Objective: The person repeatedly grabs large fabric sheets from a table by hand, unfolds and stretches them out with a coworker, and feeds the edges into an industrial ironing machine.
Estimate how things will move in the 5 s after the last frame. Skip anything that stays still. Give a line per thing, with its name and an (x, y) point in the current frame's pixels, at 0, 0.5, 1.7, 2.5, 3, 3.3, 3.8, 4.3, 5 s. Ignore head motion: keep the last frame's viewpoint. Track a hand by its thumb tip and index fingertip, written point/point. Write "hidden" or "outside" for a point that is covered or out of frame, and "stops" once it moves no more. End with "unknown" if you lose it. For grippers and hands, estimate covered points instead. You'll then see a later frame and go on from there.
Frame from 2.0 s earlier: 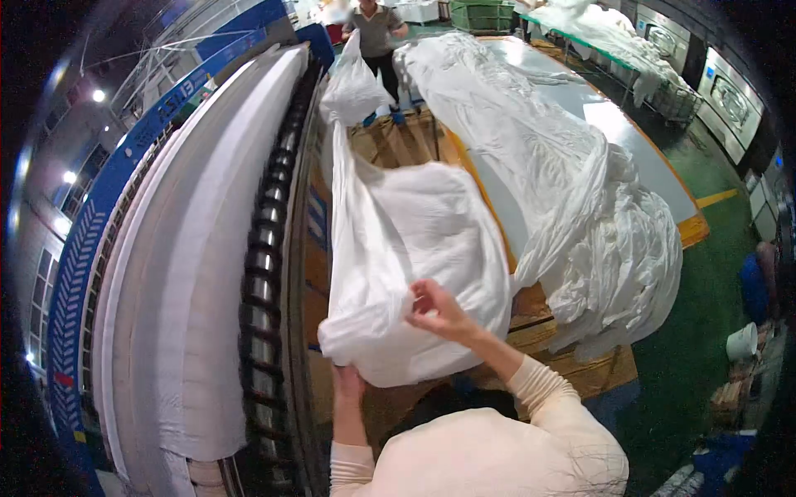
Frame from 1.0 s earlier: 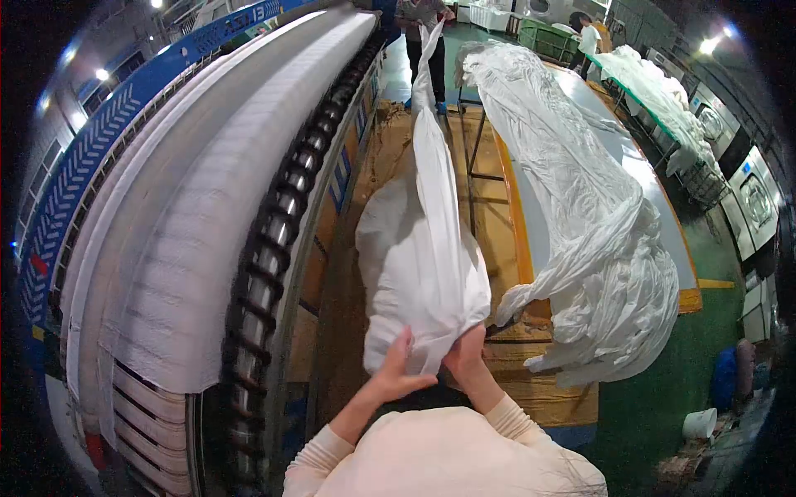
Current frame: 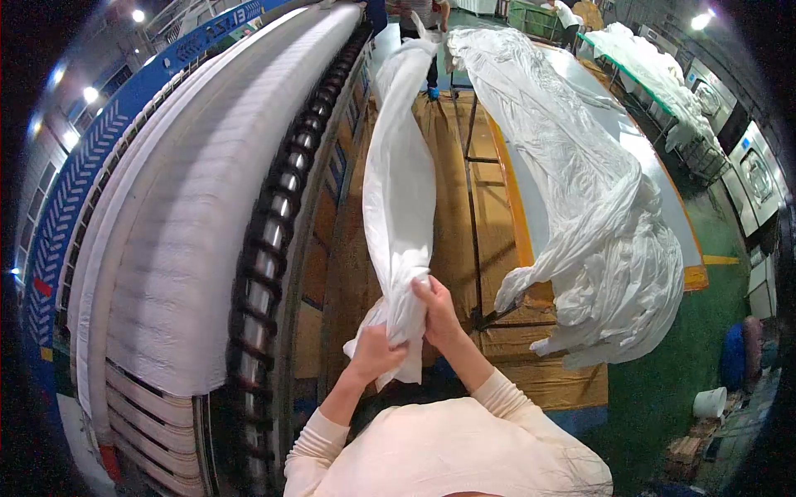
large white fabric sheet: (400, 199) (416, 213) (402, 250) (368, 284) (322, 291) (429, 241) (423, 247) (374, 178) (418, 233)
left hand: (406, 343)/(397, 323) (391, 350)/(376, 325) (259, 369)/(246, 325) (140, 391)/(127, 363) (133, 444)/(104, 396) (299, 346)/(311, 330) (313, 371)/(259, 297) (174, 311)/(141, 287) (230, 340)/(224, 340)
right hand: (411, 285)/(405, 279) (412, 320)/(411, 280) (465, 306)/(457, 310) (434, 347)/(439, 341) (404, 308)/(397, 307) (354, 389)/(352, 370) (427, 293)/(434, 289) (470, 243)/(458, 235) (544, 316)/(552, 326)

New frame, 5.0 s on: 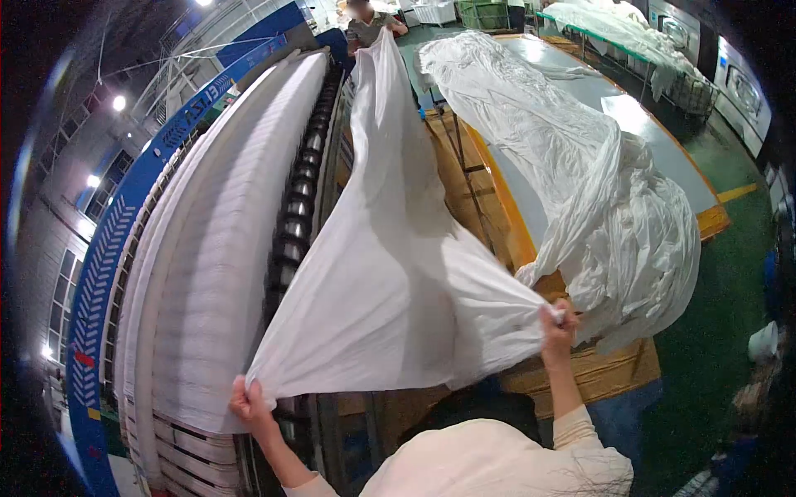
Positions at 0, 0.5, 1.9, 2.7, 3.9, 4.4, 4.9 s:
large white fabric sheet: (386, 261) (396, 259) (392, 267) (339, 311) hidden (205, 292) (205, 292)
large white fabric sheet: hidden hidden hidden hidden (577, 177) (578, 184) (457, 219)
left hand: (249, 380)/(245, 381) (313, 351)/(321, 357) (372, 419)/(373, 424) (252, 431)/(250, 443) unknown
right hand: (539, 311)/(550, 318) (455, 389)/(464, 348) (423, 401)/(419, 395) (382, 429)/(371, 422) unknown

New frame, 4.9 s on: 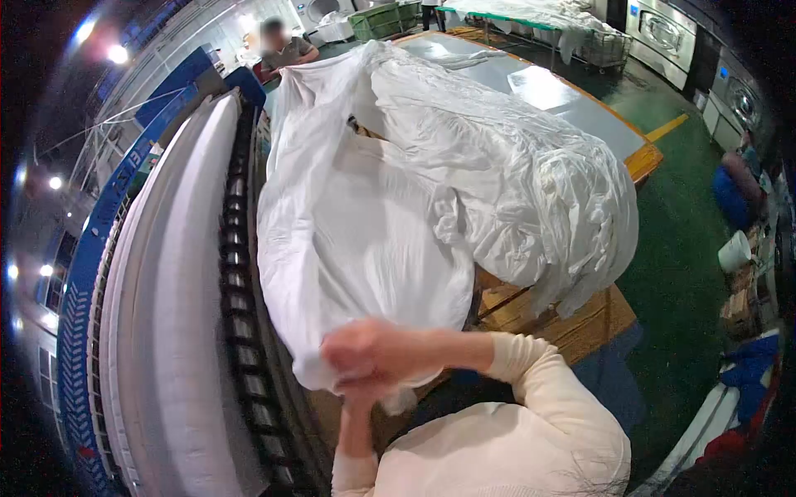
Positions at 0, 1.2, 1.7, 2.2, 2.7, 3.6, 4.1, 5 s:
large white fabric sheet: (354, 236) (313, 306) (312, 287) (308, 287) (329, 259) (302, 278) (329, 313) (300, 323)
left hand: (359, 353)/(340, 338) (278, 416)/(290, 399) (328, 378)/(346, 365) (312, 411)/(322, 410) (329, 410)/(333, 412) (356, 366)/(350, 341) (384, 418)/(385, 416) (367, 398)/(356, 388)
right hand: (345, 370)/(334, 353) (463, 345)/(463, 335) (384, 377)/(380, 361) (388, 379)/(380, 370) (406, 358)/(403, 346) (381, 387)/(378, 360) (429, 355)/(429, 353) (426, 376)/(419, 370)

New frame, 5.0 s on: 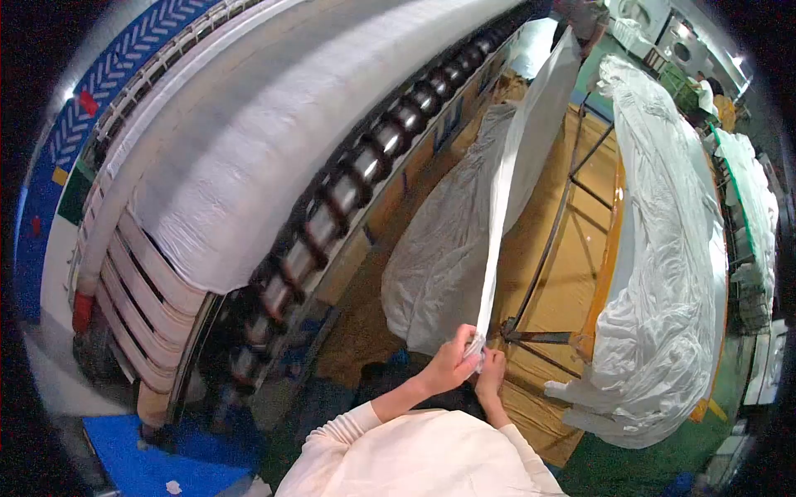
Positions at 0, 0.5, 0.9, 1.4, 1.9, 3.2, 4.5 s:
large white fabric sheet: (473, 217) (506, 216) (513, 220) (514, 215) (517, 208) (495, 221) (326, 92)
left hand: (476, 355)/(474, 335) (411, 345)/(410, 340) (415, 364)/(416, 350) (437, 366)/(439, 344) (449, 365)/(452, 341) (335, 319)/(339, 297) unknown
right hand: (485, 360)/(486, 350) (419, 357)/(421, 345) (413, 361)/(419, 346) (424, 363)/(430, 348) (435, 358)/(435, 350) (408, 361)/(411, 346) unknown

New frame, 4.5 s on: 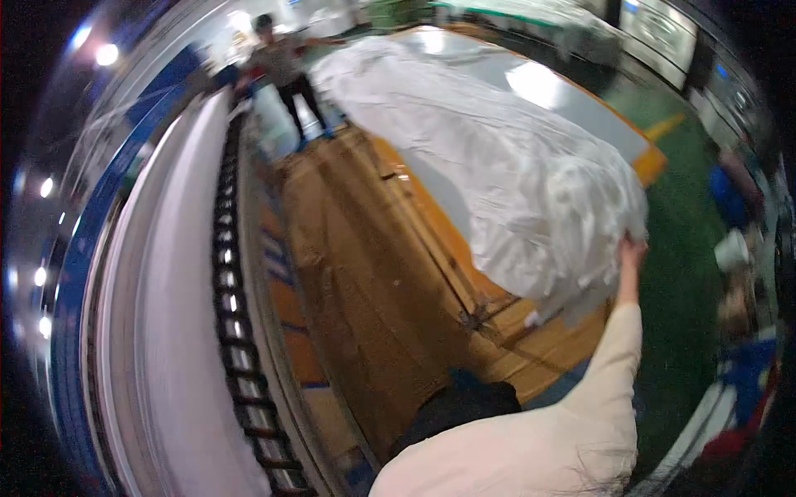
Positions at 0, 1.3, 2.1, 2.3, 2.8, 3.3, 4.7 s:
large white fabric sheet: hidden (276, 305) (338, 314) (319, 323) (313, 284) (316, 327) (336, 302)

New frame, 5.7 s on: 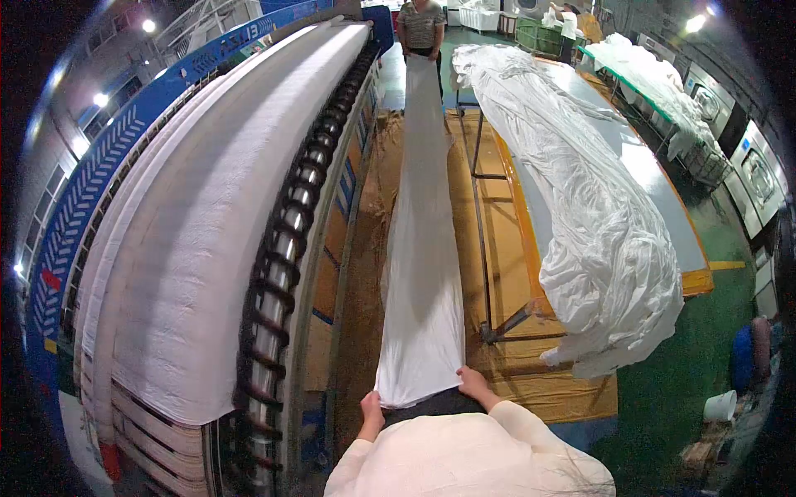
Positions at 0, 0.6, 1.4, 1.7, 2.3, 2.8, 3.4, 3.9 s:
large white fabric sheet: (420, 248) (422, 246) (425, 238) (426, 241) (425, 241) (425, 237) (418, 220) (343, 269)
left hand: (376, 393)/(380, 398) (379, 394)/(384, 397) (389, 392)/(393, 391) (387, 395)/(388, 396) (389, 377)/(395, 390) (398, 373)/(396, 383) (420, 379)/(418, 386) (192, 472)/(182, 463)
right hand: (461, 385)/(459, 372) (463, 384)/(463, 371) (469, 384)/(469, 372) (468, 386)/(467, 375) (467, 387)/(464, 377) (467, 386)/(463, 377) (414, 390)/(409, 378) (326, 457)/(321, 442)

